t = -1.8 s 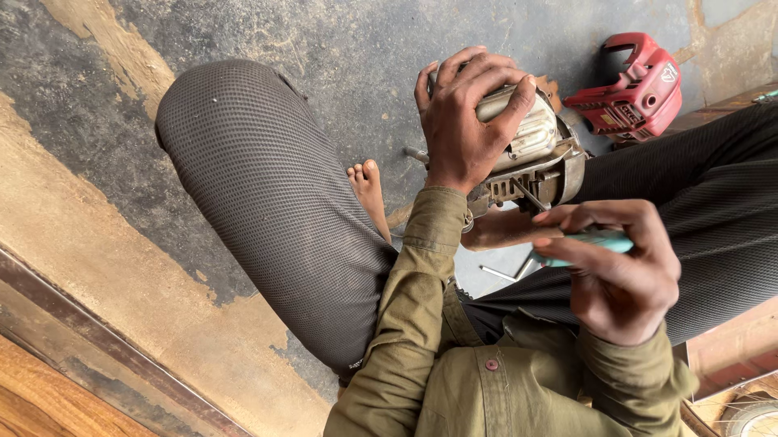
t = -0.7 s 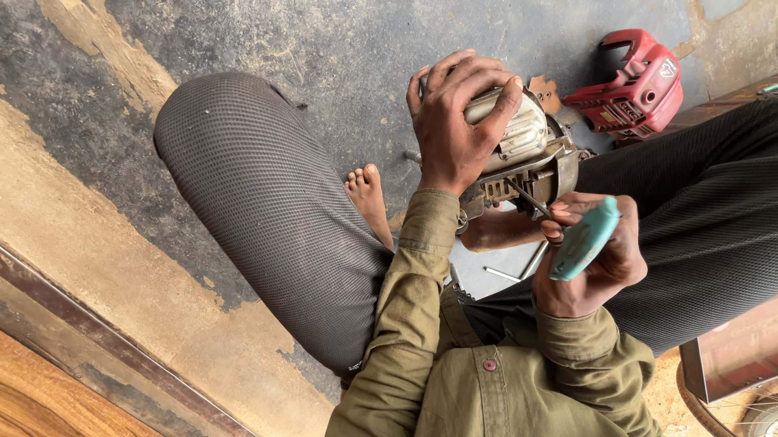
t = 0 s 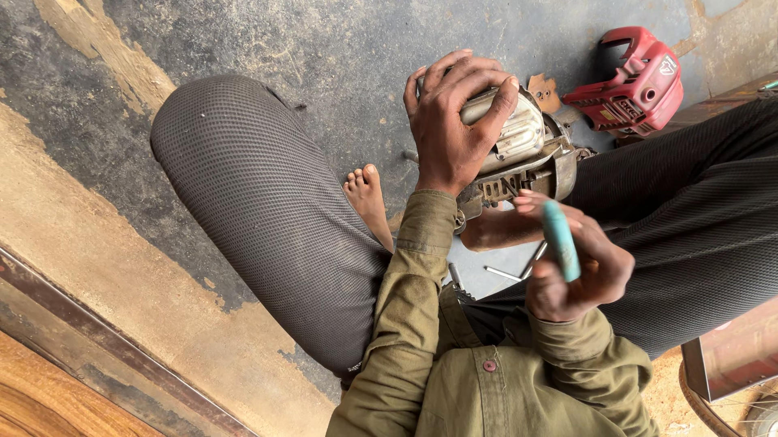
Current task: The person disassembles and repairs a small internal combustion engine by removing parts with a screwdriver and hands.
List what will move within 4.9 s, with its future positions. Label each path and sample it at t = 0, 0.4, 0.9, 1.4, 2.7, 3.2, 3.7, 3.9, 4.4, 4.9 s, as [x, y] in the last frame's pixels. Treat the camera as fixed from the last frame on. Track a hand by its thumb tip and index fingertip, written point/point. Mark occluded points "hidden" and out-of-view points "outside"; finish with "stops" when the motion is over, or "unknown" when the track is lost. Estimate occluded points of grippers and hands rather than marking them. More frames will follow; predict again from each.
teal T-handle screwdriver: [559, 239] [563, 238] [569, 248] [576, 257] [595, 257] [555, 219] [549, 253] [550, 248] [562, 233] [554, 237]
right hand: [538, 271]/[575, 223] [551, 248]/[566, 209] [529, 232]/[628, 224] [524, 260]/[651, 217] [571, 221]/[612, 219] [509, 244]/[529, 196] [534, 258]/[547, 242] [510, 226]/[561, 217] [538, 224]/[566, 211] [546, 220]/[550, 212]

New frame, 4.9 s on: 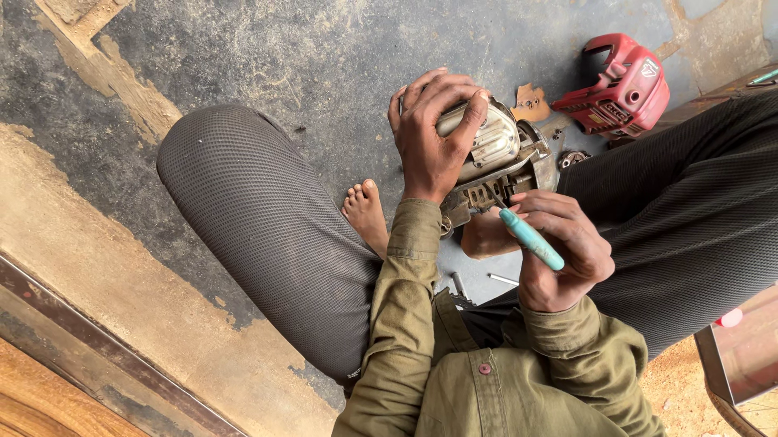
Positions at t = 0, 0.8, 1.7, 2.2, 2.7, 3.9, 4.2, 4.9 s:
teal T-handle screwdriver: [531, 238] [536, 240] [536, 242] [526, 243] [521, 250] [532, 248] [537, 241] [543, 245]
right hand: [522, 222]/[525, 215] [515, 224]/[523, 211] [514, 220]/[528, 211] [501, 214]/[534, 211] [503, 233]/[519, 216] [495, 218]/[517, 211] [507, 216]/[531, 203] [503, 219]/[522, 211]

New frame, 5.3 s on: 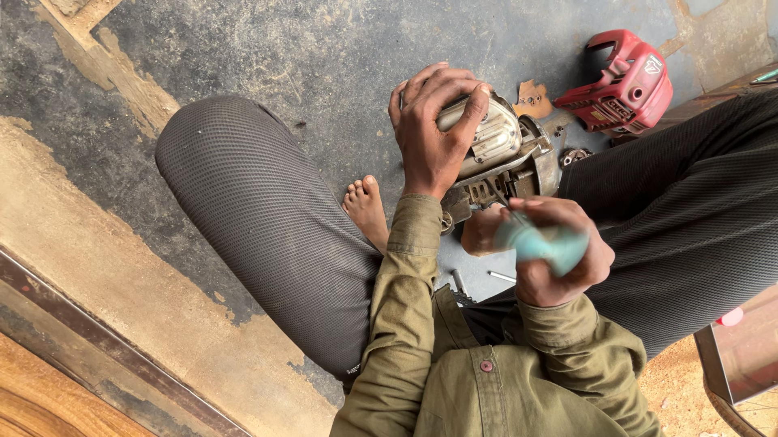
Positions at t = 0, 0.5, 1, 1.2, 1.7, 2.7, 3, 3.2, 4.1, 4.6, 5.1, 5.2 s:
teal T-handle screwdriver: [541, 240] [542, 246] [541, 247] [547, 249] [508, 232] hidden hidden hidden [601, 183] hidden hidden hidden
left hand: [486, 94]/[483, 96] [486, 95]/[485, 95] [487, 95]/[484, 95] [487, 95]/[484, 94] [486, 96]/[482, 97] [480, 100]/[479, 101] [474, 97]/[479, 99] [485, 99]/[492, 98] [471, 95]/[481, 95] [469, 100]/[477, 96] [409, 87]/[432, 64] [408, 93]/[434, 69]
right hand: [510, 211]/[533, 204] [504, 209]/[522, 204] [497, 208]/[515, 199] [499, 207]/[510, 194] [510, 201]/[524, 182] [601, 241]/[623, 223] [625, 224]/[628, 221] [609, 222]/[604, 220] [584, 189]/[584, 196] [612, 195]/[629, 194] [657, 187]/[723, 94] [551, 186]/[563, 94]

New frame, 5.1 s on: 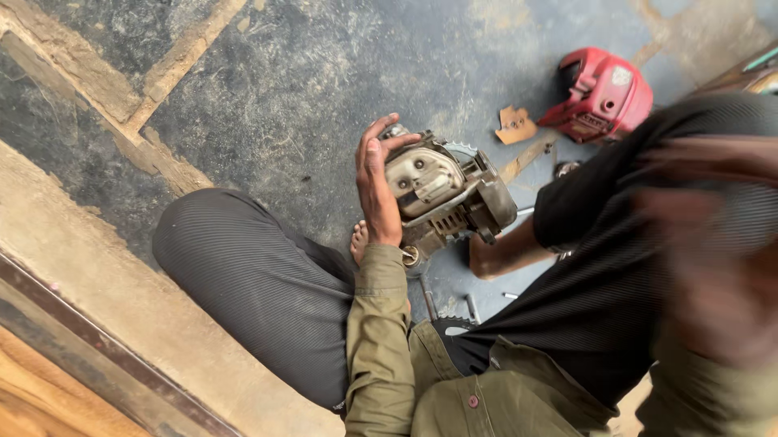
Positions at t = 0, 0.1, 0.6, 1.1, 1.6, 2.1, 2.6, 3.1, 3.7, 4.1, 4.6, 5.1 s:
silver metal muffler with slotted bracket: [424, 181] [424, 181] [416, 180] [416, 181] [419, 179] [430, 175] [423, 177] [424, 181] [351, 157] [273, 98] [329, 175] [337, 181]
left hand: [371, 145]/[395, 118] [370, 150]/[398, 122] [360, 151]/[396, 124] [358, 154]/[402, 127] [359, 155]/[415, 139] [387, 155]/[409, 148] [400, 174]/[393, 158] [396, 178]/[387, 158] [311, 162]/[297, 125] [217, 88]/[228, 77] [315, 171]/[311, 166] [327, 177]/[315, 167]
right hand: [571, 220]/[599, 139] [492, 222]/[480, 145] [446, 207]/[386, 161] [452, 208]/[387, 154] [451, 212]/[389, 146] [457, 210]/[411, 128] [428, 185]/[407, 132] [431, 181]/[415, 132] [419, 144]/[398, 104] [432, 90]/[424, 60] [419, 113]/[417, 78] [424, 121]/[417, 84]

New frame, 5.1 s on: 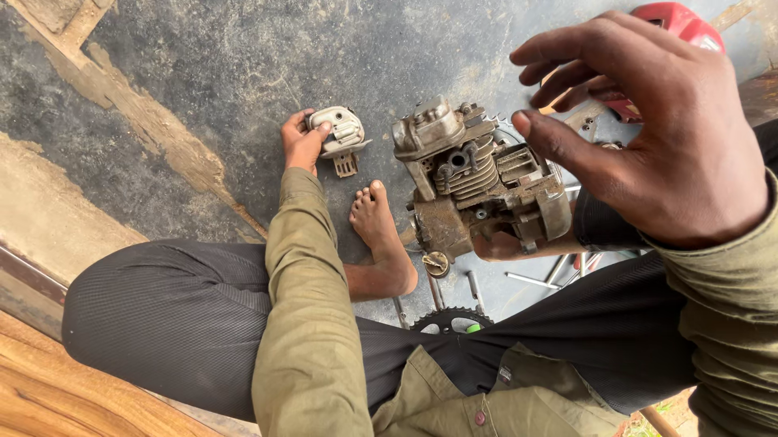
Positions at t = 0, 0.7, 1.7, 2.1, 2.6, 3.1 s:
small metal engine block: [474, 180] [474, 180] [463, 168] [472, 161] [467, 150] [470, 145]
left hand: [326, 125]/[312, 109] [312, 56]/[303, 35] [373, 155]/[394, 134] [434, 200]/[401, 122] [451, 186]/[397, 112] [462, 186]/[396, 106]
right hand: [521, 121]/[527, 61] [539, 112]/[567, 31] [525, 156]/[508, 120] [548, 140]/[529, 73] [533, 124]/[507, 82] [542, 119]/[515, 83]

